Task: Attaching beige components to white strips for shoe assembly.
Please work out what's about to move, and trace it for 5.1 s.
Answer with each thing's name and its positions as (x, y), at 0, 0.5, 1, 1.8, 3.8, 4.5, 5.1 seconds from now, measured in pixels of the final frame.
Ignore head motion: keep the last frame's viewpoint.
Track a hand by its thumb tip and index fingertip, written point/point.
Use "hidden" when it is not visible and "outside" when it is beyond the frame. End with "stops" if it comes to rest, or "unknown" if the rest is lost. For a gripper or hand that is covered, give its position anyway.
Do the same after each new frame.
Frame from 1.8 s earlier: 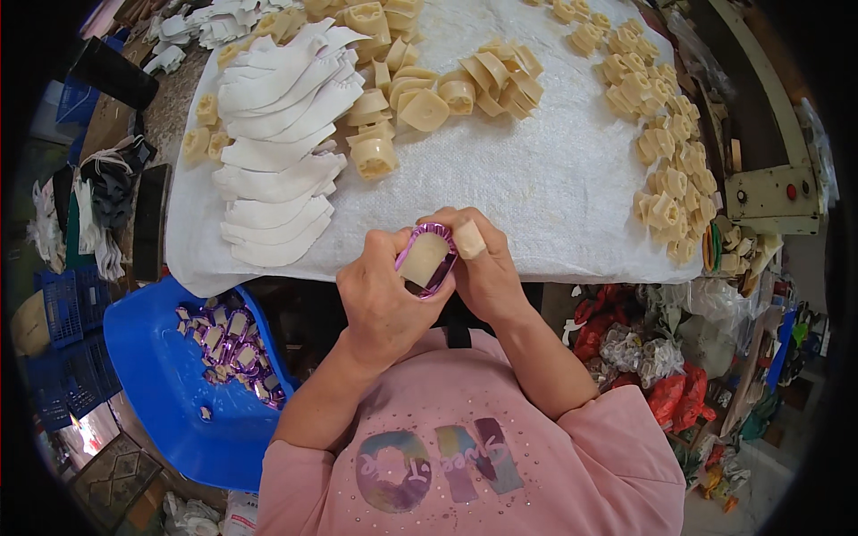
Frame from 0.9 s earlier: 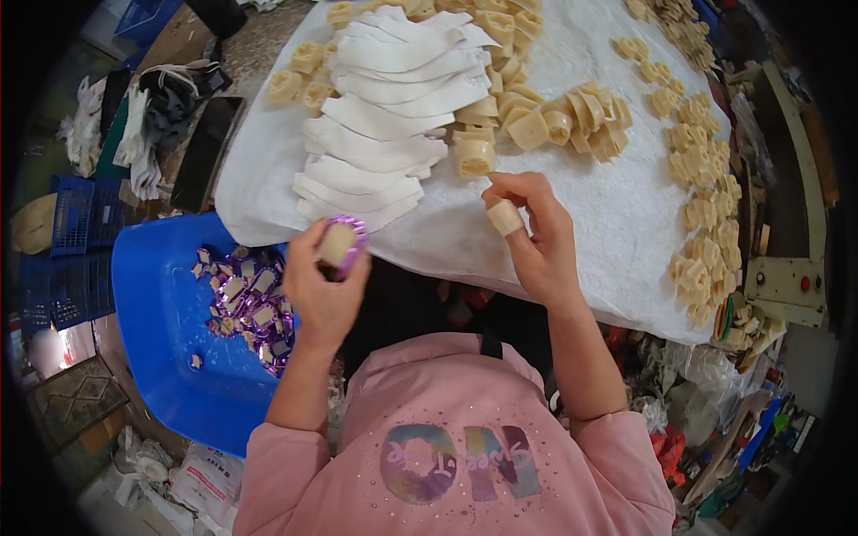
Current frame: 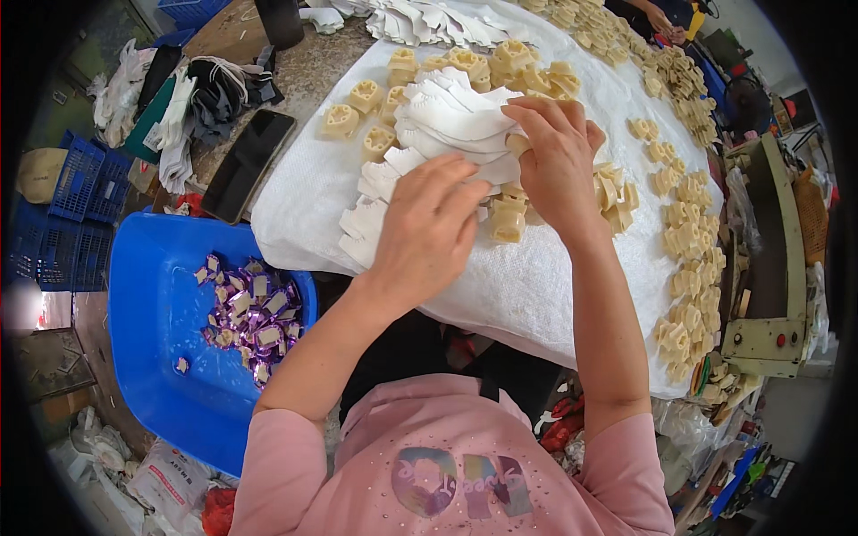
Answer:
white strip with purple face: (463, 113) (543, 75) (476, 232) (480, 272) (503, 297) (520, 302) (517, 325)
beige plastic heel: (556, 206) (556, 206) (556, 206) (556, 255) (534, 313) (533, 306) (528, 333)
left hand: (467, 217)/(483, 189) (484, 206)/(511, 175) (476, 228)/(506, 226) (466, 267)/(488, 250) (508, 304)/(524, 288) (509, 314)/(517, 299) (527, 330)/(520, 317)
right hand: (535, 146)/(510, 115) (554, 91)/(547, 75) (532, 271)/(529, 256) (571, 277)/(569, 256) (531, 318)/(555, 311) (531, 331)/(535, 323) (522, 342)/(530, 330)

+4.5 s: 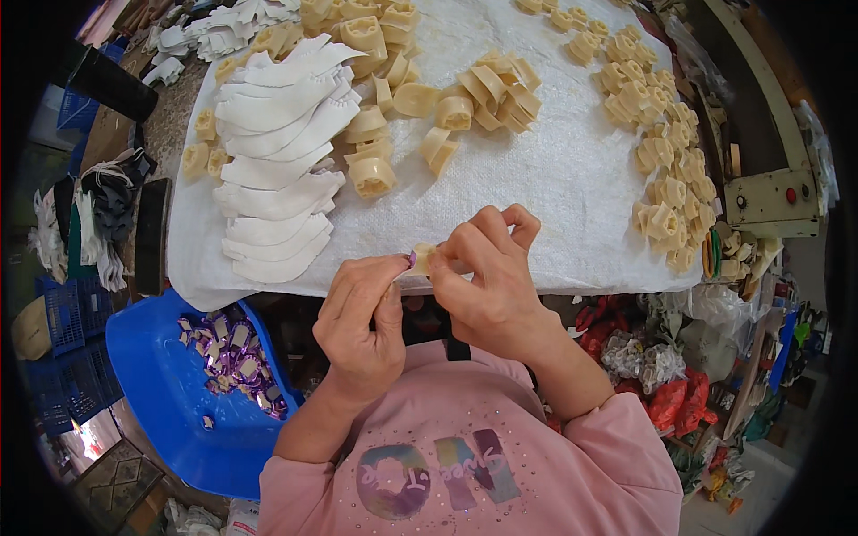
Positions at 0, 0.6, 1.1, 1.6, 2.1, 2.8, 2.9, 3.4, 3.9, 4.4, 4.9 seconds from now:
white strip with purple face: (410, 259) (418, 287) (397, 282) (447, 270) (414, 301) (420, 292) (418, 289) (406, 274) (448, 277) (412, 279) (408, 273)
beige plastic heel: (425, 259) (431, 292) (418, 286) (424, 298) (437, 284) (431, 292) (446, 295) (430, 277) (431, 276) (434, 291) (450, 319)
left hand: (391, 282)/(400, 259) (429, 289)/(415, 277) (412, 290)/(411, 289) (415, 310)/(412, 308) (429, 305)/(430, 300) (426, 298)/(420, 304) (431, 296)/(424, 292) (427, 277)/(420, 266) (429, 289)/(422, 282) (418, 285)/(428, 229) (421, 310)/(433, 234)
right hand: (449, 283)/(441, 275) (443, 299)/(433, 288) (436, 293)/(427, 278) (474, 267)/(451, 263) (466, 287)/(441, 274) (433, 293)/(418, 243) (428, 278)/(418, 235) (444, 271)/(441, 256) (456, 279)/(450, 258) (434, 305)/(429, 253) (433, 281)/(427, 283)

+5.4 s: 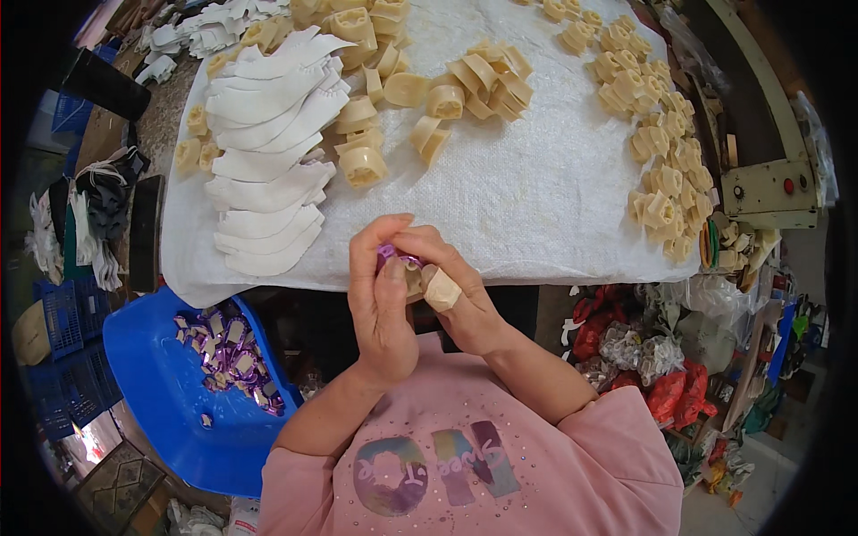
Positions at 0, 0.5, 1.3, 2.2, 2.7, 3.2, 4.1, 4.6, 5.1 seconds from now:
white strip with purple face: (394, 256) (382, 249) (394, 267) (403, 303) (426, 306) (402, 248) hidden hidden hidden
beige plastic heel: (413, 280) (405, 260) (414, 278) (416, 285) (422, 282) (409, 269) hidden hidden hidden
white strip with purple face: hidden hidden hidden hidden hidden hidden (270, 67) (235, 73) outside
left hand: (390, 266)/(383, 217) (388, 276)/(370, 197) (414, 307)/(373, 213) (416, 289)/(409, 243) (442, 293)/(414, 255) (430, 267)/(395, 250) (215, 353)/(191, 350) (249, 170)/(241, 139) (250, 172)/(241, 140)
right hand: (424, 279)/(393, 245) (421, 253)/(413, 217) (422, 265)/(416, 263) (432, 252)/(435, 265) (443, 252)/(423, 259) (425, 244)/(410, 235) (348, 94)/(315, 73) (262, 93)/(227, 96) outside

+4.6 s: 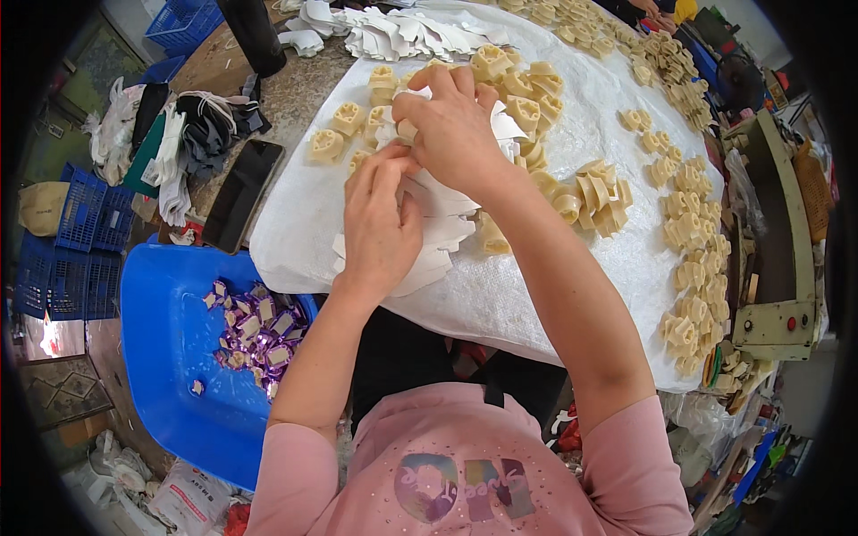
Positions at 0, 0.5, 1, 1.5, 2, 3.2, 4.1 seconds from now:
white strip with purple face: (418, 100) (595, 133) (496, 278) (492, 291) (492, 293) (505, 309) (521, 335)
beige plastic heel: (557, 242) (557, 242) (557, 242) (571, 274) (559, 325) (529, 325) (526, 337)
left hand: (403, 195)/(413, 167) (402, 196)/(412, 168) (500, 285)/(509, 274) (487, 290)/(501, 282) (478, 294)/(505, 283) (487, 312)/(500, 294) (512, 331)/(515, 322)
right hand: (432, 131)/(400, 116) (655, 148)/(658, 146) (560, 268)/(561, 233) (559, 276)/(573, 251) (552, 334)/(579, 312) (532, 334)/(546, 323) (530, 345)/(535, 336)

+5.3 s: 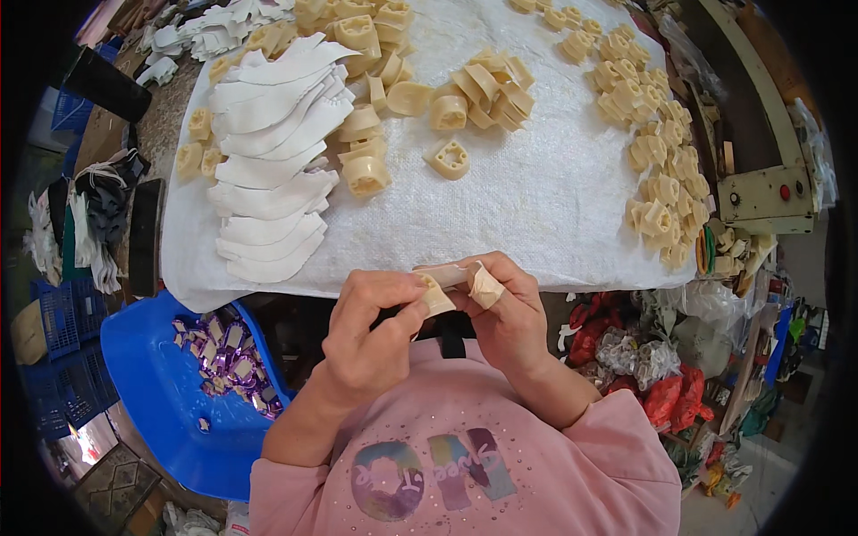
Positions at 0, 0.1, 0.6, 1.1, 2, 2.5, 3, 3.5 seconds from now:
white strip with purple face: (449, 275) (447, 273) (444, 291) (447, 294) (416, 283) (416, 280) (417, 273) (407, 275)
beige plastic heel: (434, 295) (437, 287) (424, 281) (427, 282) (448, 292) (438, 271) (431, 297) (426, 308)
left hand: (420, 314)/(421, 307) (420, 306)/(421, 298) (415, 296)/(406, 300) (419, 291)/(410, 293) (432, 280)/(421, 277) (409, 293)/(400, 220) (409, 291)/(425, 234) (397, 280)/(394, 235)
right hand: (480, 275)/(452, 267) (475, 280)/(446, 270) (446, 270)/(430, 247) (430, 279)/(414, 230) (443, 280)/(450, 268) (446, 286)/(452, 218) (430, 265)/(414, 255) (411, 292)/(391, 279)

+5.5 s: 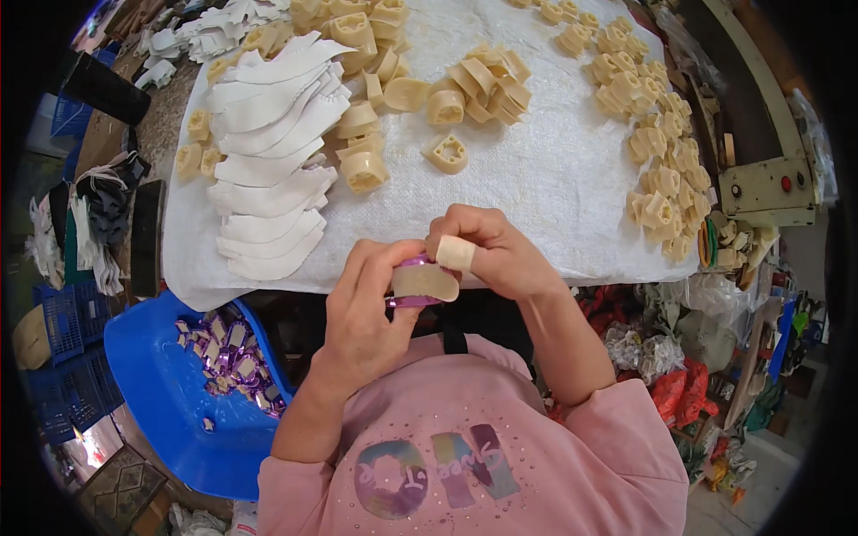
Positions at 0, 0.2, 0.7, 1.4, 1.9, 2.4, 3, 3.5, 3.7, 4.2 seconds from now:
white strip with purple face: (413, 300) (419, 300) (413, 260) (411, 237) (413, 276) (327, 289) hidden hidden hidden hidden
beige plastic heel: (424, 281) (421, 280) (424, 275) (407, 263) (410, 283) (338, 302) hidden hidden hidden hidden
white strip with purple face: hidden hidden hidden hidden (272, 65) (272, 65) (272, 65) (273, 68) (288, 51) outside
left hand: (426, 291)/(416, 248) (430, 290)/(421, 246) (452, 276)/(413, 250) (434, 260)/(388, 244) (424, 289)/(407, 264) (332, 306)/(328, 289) (215, 352)/(192, 339) (305, 141)/(304, 102) (307, 141)/(309, 103) (309, 153)/(303, 103)
right hand: (438, 242)/(436, 255) (430, 259)/(437, 258) (435, 244)/(419, 245) (430, 243)/(408, 235) (424, 281)/(404, 248) (344, 288)/(354, 258) (390, 80)/(348, 50) (384, 48)/(352, 40) (363, 29)/(337, 21) outside

